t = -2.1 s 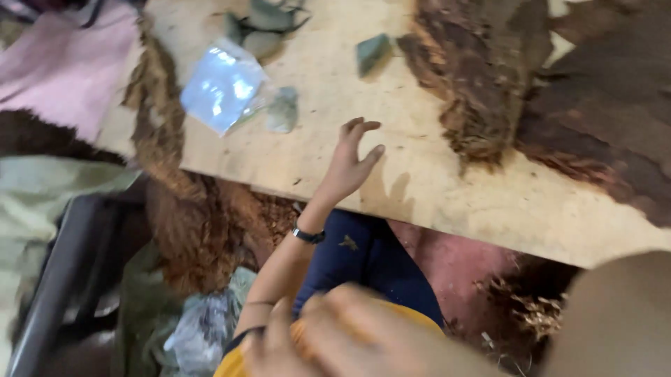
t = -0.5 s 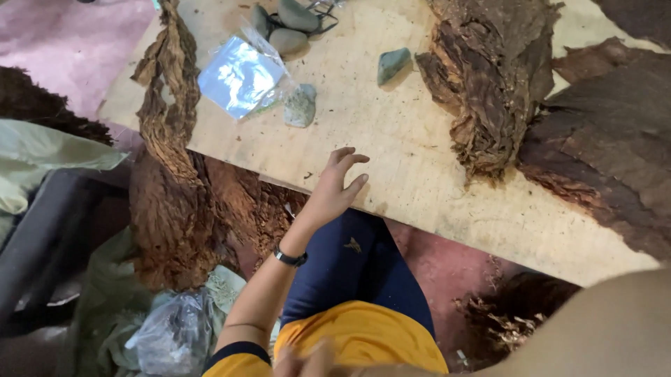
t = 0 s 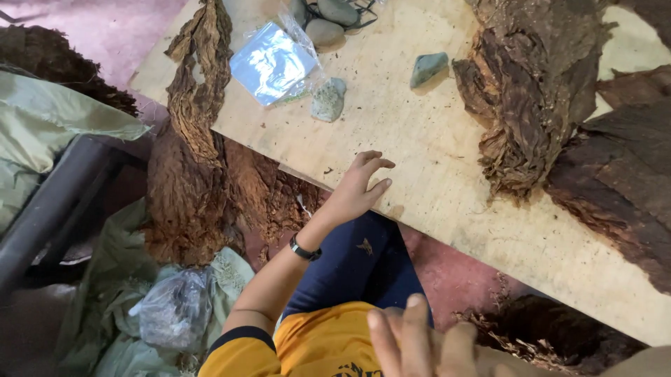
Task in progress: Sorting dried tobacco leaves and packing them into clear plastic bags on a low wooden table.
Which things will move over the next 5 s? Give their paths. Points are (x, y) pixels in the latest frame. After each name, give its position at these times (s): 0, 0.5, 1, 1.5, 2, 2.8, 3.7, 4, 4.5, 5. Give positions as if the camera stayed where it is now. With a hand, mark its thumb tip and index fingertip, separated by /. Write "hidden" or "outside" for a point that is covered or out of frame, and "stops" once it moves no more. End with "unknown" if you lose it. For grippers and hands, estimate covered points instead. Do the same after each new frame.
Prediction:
light brown tobacco leaf: (550, 79) (565, 124) (578, 102) (491, 99) (532, 126) (453, 60) (427, 48) stops
dark brown torn tobacco leaf: hidden hidden hidden (572, 101) (572, 101) (582, 92) (522, 86) (485, 153) (547, 224) (469, 169)
left hand: (387, 183)/(392, 167) (392, 187)/(398, 172) (414, 190)/(418, 176) (485, 155)/(496, 141) (369, 249)/(400, 212) (387, 122)/(391, 108) (390, 184)/(421, 139) (311, 267)/(349, 211) (296, 193)/(306, 179) (291, 110)/(292, 106)
right hand: (384, 313)/(373, 311) (563, 192)/(579, 190) (567, 167)/(562, 171) (541, 198)/(513, 188) (650, 112)/(604, 78) (538, 181)/(554, 184) (493, 163)/(467, 155) (531, 130)/(504, 128) outside (549, 177)/(561, 163)

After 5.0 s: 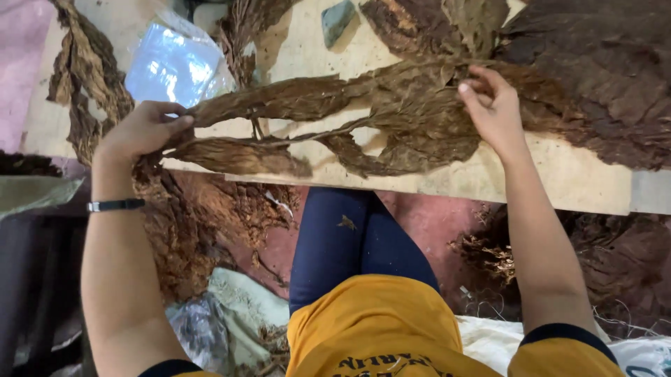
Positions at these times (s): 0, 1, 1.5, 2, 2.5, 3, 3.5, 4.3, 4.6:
light brown tobacco leaf: (246, 26) (376, 49) (430, 58) (357, 43) (349, 104) (313, 116) (347, 107) hidden hidden
dark brown torn tobacco leaf: (383, 115) (358, 112) (375, 131) (375, 131) (367, 158) (342, 156) (353, 143) (414, 118) (423, 114)
left hand: (189, 123)/(190, 117) outside (313, 122)/(325, 114) (258, 69)/(267, 60) (288, 135)/(287, 142) (235, 152)/(199, 157) (212, 141)/(207, 135) (381, 107)/(378, 70) (419, 150)/(426, 110)
right hand: (464, 89)/(470, 71) (365, 160)/(359, 129) (442, 90)/(446, 83) (477, 70)/(508, 27) (413, 169)/(422, 149) (350, 144)/(348, 127) (324, 156)/(334, 123) (372, 162)/(409, 99) (450, 103)/(457, 106)

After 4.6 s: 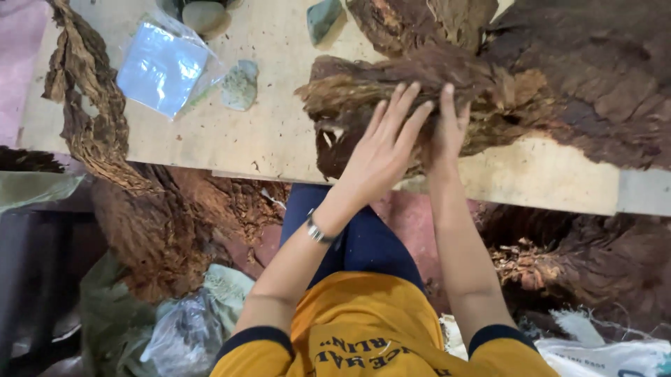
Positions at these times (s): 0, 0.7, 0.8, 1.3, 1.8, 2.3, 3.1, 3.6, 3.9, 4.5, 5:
dark brown torn tobacco leaf: (419, 105) (426, 115) (430, 112) (428, 117) (437, 119) (421, 114) (394, 122) (376, 123) (366, 116) (369, 116) (371, 122)
left hand: (414, 143)/(420, 101) (351, 131)/(372, 98) (357, 134)/(371, 102) (374, 122)/(368, 94) (380, 114)/(357, 90) (434, 154)/(436, 113) (427, 192)/(440, 139) (413, 199)/(413, 172) (351, 141)/(338, 125) (355, 101)/(345, 91) (388, 142)/(366, 109)
right hand: (450, 92)/(460, 93) (506, 102)/(526, 114) (508, 104)/(530, 117) (505, 131)/(528, 144) (491, 116)/(488, 120) (484, 90)/(496, 109) (416, 118)/(424, 137) (376, 133)/(393, 92) (365, 130)/(380, 94) (350, 142)/(365, 102) (381, 136)/(382, 128)

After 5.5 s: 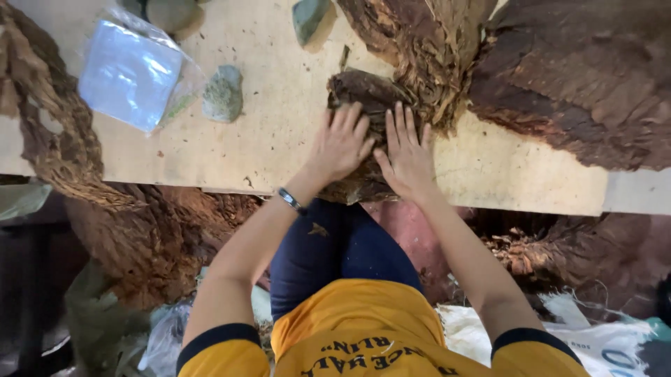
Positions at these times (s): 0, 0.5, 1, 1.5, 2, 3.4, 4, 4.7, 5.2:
dark brown torn tobacco leaf: (372, 131) (365, 127) (317, 125) (323, 130) (320, 125) (322, 126) (314, 110) (311, 133) (312, 135)
left hand: (372, 140)/(363, 121) (359, 97)/(336, 87) (291, 73)/(284, 59) (347, 68)/(357, 66) (302, 82)/(300, 57) (312, 130)/(310, 98) (295, 133)/(297, 117) (273, 146)/(272, 129) (326, 158)/(301, 126)
right hand: (375, 149)/(389, 111) (353, 170)/(357, 120) (313, 159)/(307, 116) (317, 158)/(311, 114) (325, 146)/(313, 112) (325, 199)/(314, 173) (298, 109)/(299, 105) (305, 132)/(313, 128) (312, 68)/(319, 79)

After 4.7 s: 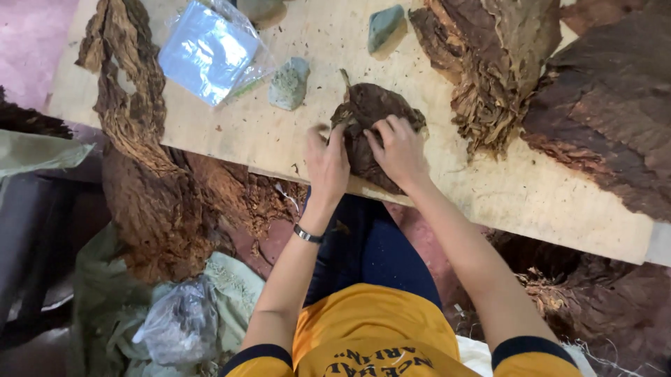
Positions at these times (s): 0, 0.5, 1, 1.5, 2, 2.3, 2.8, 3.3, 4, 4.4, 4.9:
dark brown torn tobacco leaf: (377, 134) (373, 136) (374, 132) (377, 132) (381, 117) (381, 121) (363, 121) (371, 109) (367, 131) (368, 137) (365, 130)
left hand: (340, 140)/(344, 123) (381, 162)/(365, 127) (383, 161)/(368, 128) (387, 158)/(371, 127) (374, 160)/(371, 121) (374, 75)/(353, 37) (333, 76)/(331, 65) (359, 83)/(363, 62) (351, 149)/(363, 130) (345, 130)/(358, 128) (343, 141)/(353, 133)
right hand: (369, 133)/(377, 130) (389, 74)/(390, 86) (368, 54)/(377, 72) (356, 71)/(342, 60) (368, 144)/(376, 119) (374, 147)/(377, 121) (370, 139)/(383, 113) (368, 164)/(371, 131) (382, 138)/(386, 111) (402, 134)/(398, 134) (384, 162)/(386, 138)

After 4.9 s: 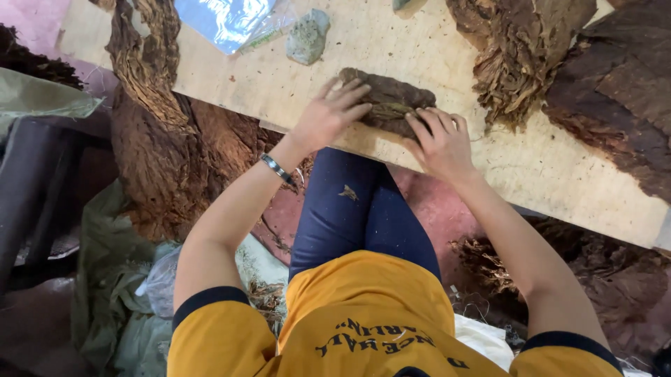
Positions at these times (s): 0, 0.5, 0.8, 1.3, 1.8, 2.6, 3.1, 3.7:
dark brown torn tobacco leaf: (386, 103) (388, 111) (390, 104) (388, 109) (387, 109) (393, 111) (393, 113) (398, 93)
left hand: (363, 111)/(373, 104) (384, 124)/(390, 98) (369, 117)/(374, 80) (367, 101)/(372, 92) (370, 111)/(381, 86) (371, 119)/(387, 111) (376, 127)/(389, 121) (246, 34)/(237, 16)
right hand: (401, 137)/(407, 112) (386, 140)/(398, 102) (389, 135)/(392, 107) (387, 139)/(386, 129) (385, 125)/(379, 119) (424, 106)/(421, 98) (413, 126)/(406, 112) (375, 107)/(381, 69)

